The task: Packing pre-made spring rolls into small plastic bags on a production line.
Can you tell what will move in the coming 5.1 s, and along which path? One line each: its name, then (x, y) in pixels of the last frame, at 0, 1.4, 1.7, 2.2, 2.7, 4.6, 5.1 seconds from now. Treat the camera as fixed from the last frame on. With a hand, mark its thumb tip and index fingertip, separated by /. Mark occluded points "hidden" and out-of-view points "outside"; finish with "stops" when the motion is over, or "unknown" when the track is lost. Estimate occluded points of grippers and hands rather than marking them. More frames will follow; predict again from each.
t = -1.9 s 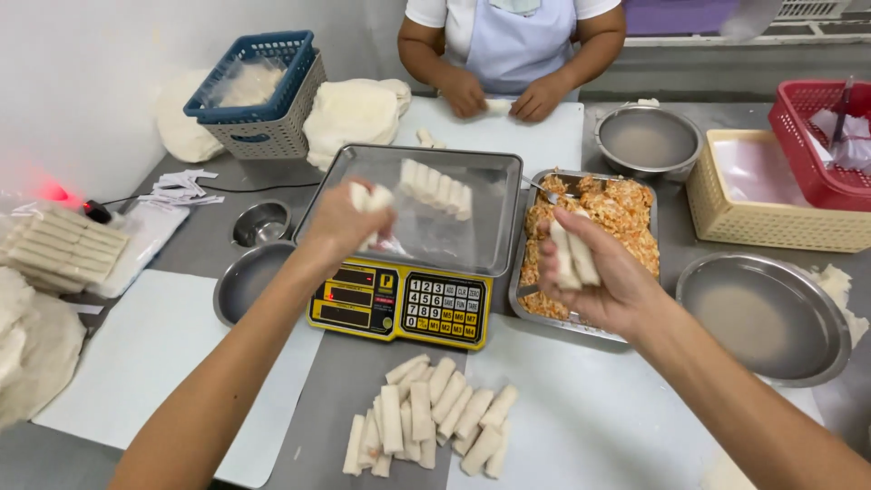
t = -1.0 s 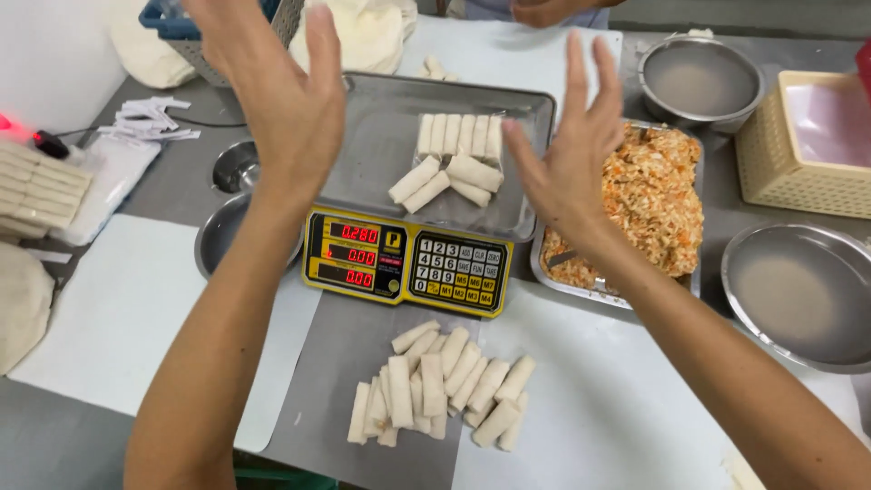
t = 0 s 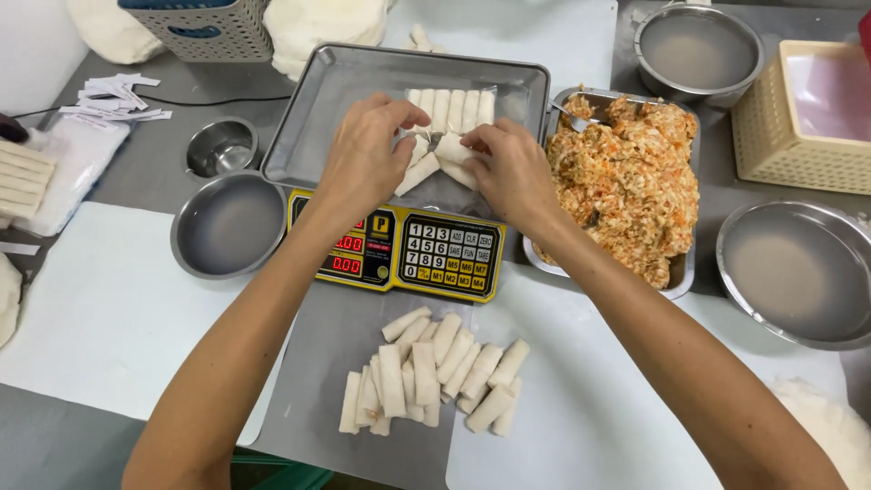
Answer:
single spring roll: hidden (383, 129) (305, 195) (351, 280) hidden (347, 346) (347, 345)
handful of spring rolls: (457, 158) (458, 167) (458, 167) (458, 167) (458, 167) (433, 182) (450, 179)
left hand: (406, 143)/(422, 125) (390, 139)/(388, 131) (319, 193)/(316, 169) (370, 281)/(369, 271) (423, 143)/(457, 119) (337, 359)/(342, 320) (346, 352)/(353, 321)
right hand: (469, 166)/(467, 144) (484, 191)/(463, 172) (478, 286)/(454, 275) (509, 353)/(491, 331) (512, 355)/(488, 335) (454, 195)/(423, 184) (520, 364)/(494, 344)

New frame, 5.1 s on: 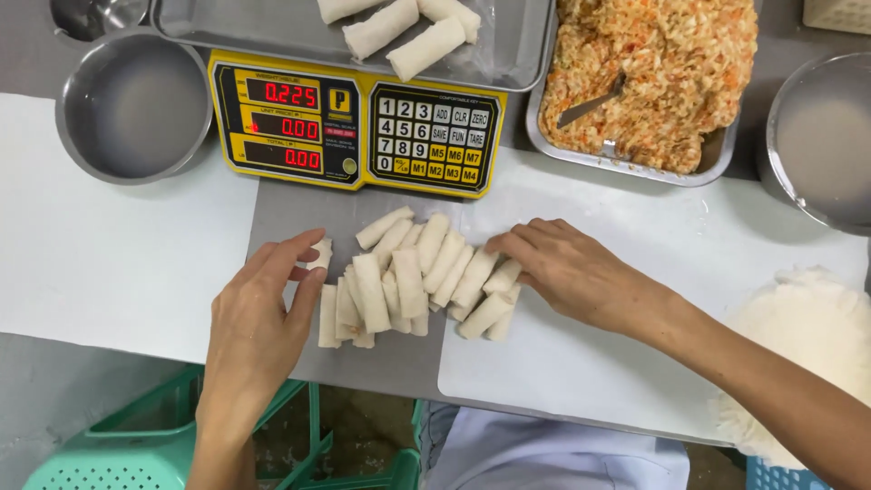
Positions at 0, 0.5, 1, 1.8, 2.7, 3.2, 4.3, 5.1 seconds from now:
single spring roll: (410, 283) (408, 274) (350, 204) (375, 13) hidden hidden hidden hidden
handful of spring rolls: (351, 8) (351, 8) (351, 8) (351, 8) (365, 3) (371, 5) hidden (69, 291)
handful of spring rolls: (430, 33) (430, 33) (430, 33) (430, 33) (436, 35) (445, 57) hidden (426, 8)
left hand: (314, 273)/(319, 234) (435, 293)/(400, 252) (390, 205)/(377, 172) outside (409, 62)/(388, 15) (407, 91)/(406, 34) outside (20, 300)/(58, 201)
right hand: (522, 273)/(492, 253) (520, 277)/(491, 240) (529, 286)/(499, 244) (522, 157)/(494, 117) (440, 80)/(414, 31) (458, 98)/(442, 40) outside/(378, 16) (425, 55)/outside

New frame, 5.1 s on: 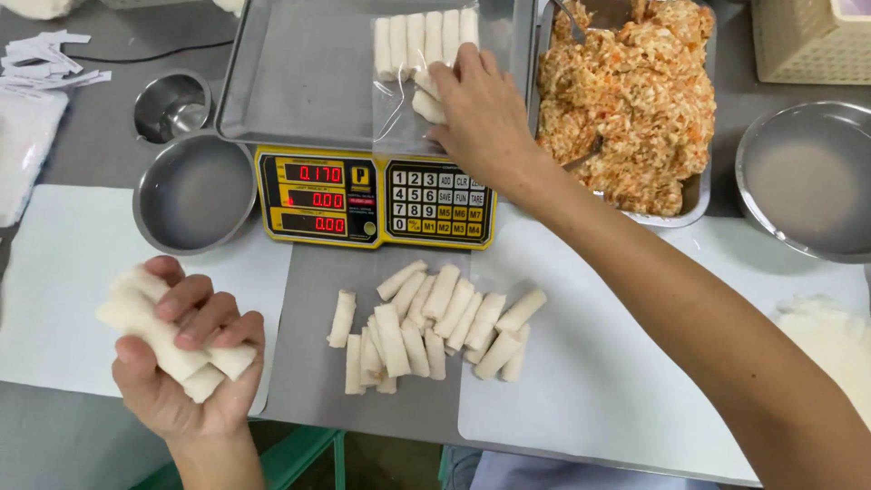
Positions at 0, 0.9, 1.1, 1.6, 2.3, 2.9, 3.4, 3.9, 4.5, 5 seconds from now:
clear plastic bag of spring rolls: (425, 57) (431, 67) (436, 80) (800, 386) (734, 307) stops
handful of spring rolls: (174, 333) (267, 346) (291, 352) (543, 365) (581, 312) (644, 365) (643, 370) (704, 415) (719, 413) (802, 446)
handful of spring rolls: (430, 98) (461, 119) (470, 124) outside (737, 423) (771, 401) (724, 415) (673, 365) stops
left hand: (129, 345)/(154, 269) (275, 330)/(254, 289) (305, 348)/(287, 296) (577, 365)/(565, 328) (594, 330)/(585, 279) (651, 418)/(659, 328) (624, 378)/(632, 366) (707, 410)/(706, 368) (725, 450)/(737, 387) (605, 380)/(634, 351)
right hand: (432, 133)/(437, 76) (456, 154)/(452, 149) (492, 100)/(487, 116) outside (717, 430)/(712, 388) (757, 407)/(759, 372) (730, 423)/(713, 384) (728, 438)/(722, 404) (727, 433)/(733, 412) (865, 436)/(823, 414)

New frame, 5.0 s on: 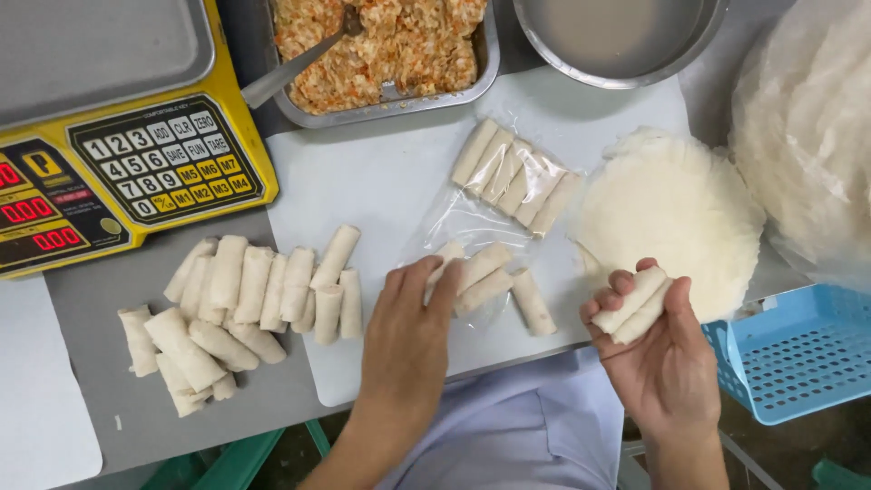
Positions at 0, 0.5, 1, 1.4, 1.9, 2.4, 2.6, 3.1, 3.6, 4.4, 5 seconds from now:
clear plastic bag of spring rolls: (504, 193) (504, 193) (504, 193) (504, 193) (504, 193) (504, 193) (504, 193) (504, 193) (504, 193) (499, 214) (495, 213)
handful of spring rolls: (634, 305) (604, 312) (593, 313) (605, 295) (455, 279) (153, 310) (176, 315) (336, 273) (436, 307) (404, 422) (432, 409)
handful of spring rolls: (483, 278) (483, 278) (483, 278) (483, 278) (483, 278) (467, 289) (386, 210) (400, 189) stops
single spring roll: (532, 302) (532, 302) (532, 302) (532, 302) (532, 302) (532, 302) (532, 302) (531, 296) (560, 292) (553, 285) (553, 285)
left hand: (441, 308)/(463, 266) (486, 299)/(492, 249) (541, 306)/(566, 263) (580, 333)/(572, 263) (449, 322)/(408, 229) (164, 355)/(105, 292) (185, 357)/(131, 297) (347, 311)/(289, 264) (423, 339)/(394, 256) (408, 435)/(399, 350) (438, 428)/(440, 310)
right hand: (682, 278)/(646, 268) (600, 308)/(584, 265) (585, 319)/(570, 248) (615, 296)/(581, 238) (513, 313)/(511, 236) (478, 291)/(456, 263) (418, 206)/(377, 175) (525, 318)/(533, 276) (553, 310)/(566, 261) (488, 313)/(487, 318) (480, 314)/(478, 315)

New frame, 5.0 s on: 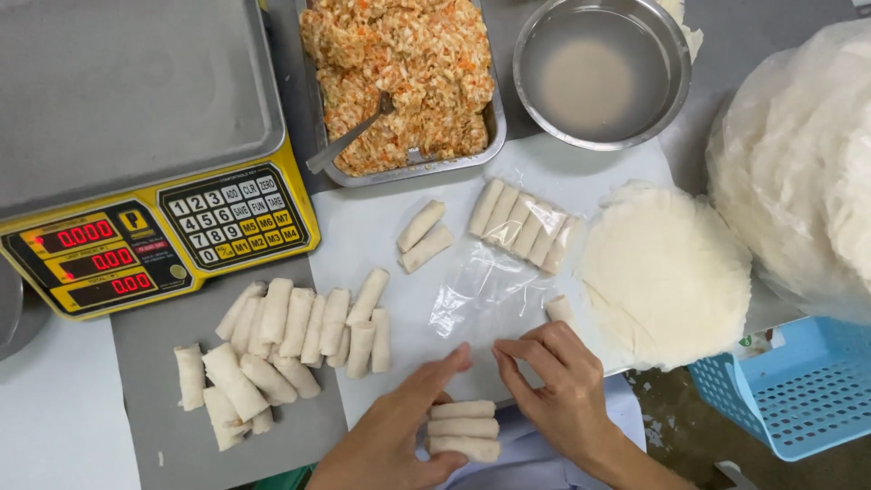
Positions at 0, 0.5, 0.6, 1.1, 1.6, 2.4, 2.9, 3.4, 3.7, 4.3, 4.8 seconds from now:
clear plastic bag of spring rolls: (512, 253) (520, 254) (524, 254) (531, 248) (532, 249) (531, 250) (520, 256) stops
handful of spring rolls: (463, 430) (473, 337) (490, 333) (509, 302) (524, 290) (534, 299) (523, 294) stops
handful of spring rolls: (425, 237) (425, 237) (425, 237) (425, 237) (425, 237) (425, 237) (428, 234) (466, 260) (571, 313) (575, 315) (599, 317)
single spring roll: (559, 312) (559, 312) (559, 312) (559, 312) (559, 312) (559, 312) (564, 317) (591, 309) (584, 316) (582, 323) (609, 320)
left hand: (466, 457)/(463, 344) (486, 352)/(480, 342) (497, 351)/(503, 344) (506, 334)/(518, 309) (530, 314)/(527, 283) (526, 328)/(544, 280) (401, 248)/(411, 217) (464, 274)/(465, 233) (556, 325)/(565, 284) (562, 319)/(570, 280) (584, 339)/(590, 294)
right hand: (501, 345)/(499, 345) (500, 361)/(500, 358) (503, 360)/(506, 363) (512, 363)/(509, 363) (521, 369)/(520, 366) (525, 376)/(519, 367) (555, 333)/(564, 294) (606, 312)/(580, 283) (597, 320)/(587, 285) (591, 326)/(594, 297) (644, 301)/(580, 272)

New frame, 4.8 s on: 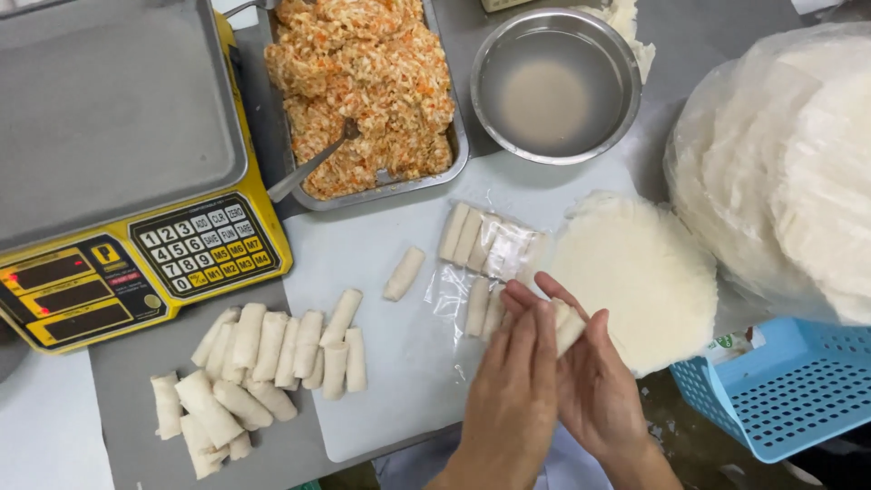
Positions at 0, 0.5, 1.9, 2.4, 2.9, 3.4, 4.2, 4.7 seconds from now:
handful of spring rolls: (563, 327) (585, 340) (591, 318) (588, 324) (556, 112) (545, 106) (539, 72) (416, 212)
single spring roll: (569, 331) (593, 347) (605, 328) (606, 337) (567, 106) (554, 101) (547, 75) (433, 225)
left hand: (544, 351)/(545, 306) (402, 282)/(398, 252) (602, 358)/(573, 285) (597, 351)/(601, 277) (575, 105)/(565, 101) (562, 108)/(549, 100) (505, 67)/(546, 77) (436, 236)/(397, 190)
right hand: (604, 310)/(544, 283) (620, 294)/(588, 306) (658, 301)/(593, 263) (647, 325)/(623, 278) (587, 296)/(616, 245) (590, 294)/(617, 243) (592, 293)/(620, 243) (518, 368)/(544, 316)

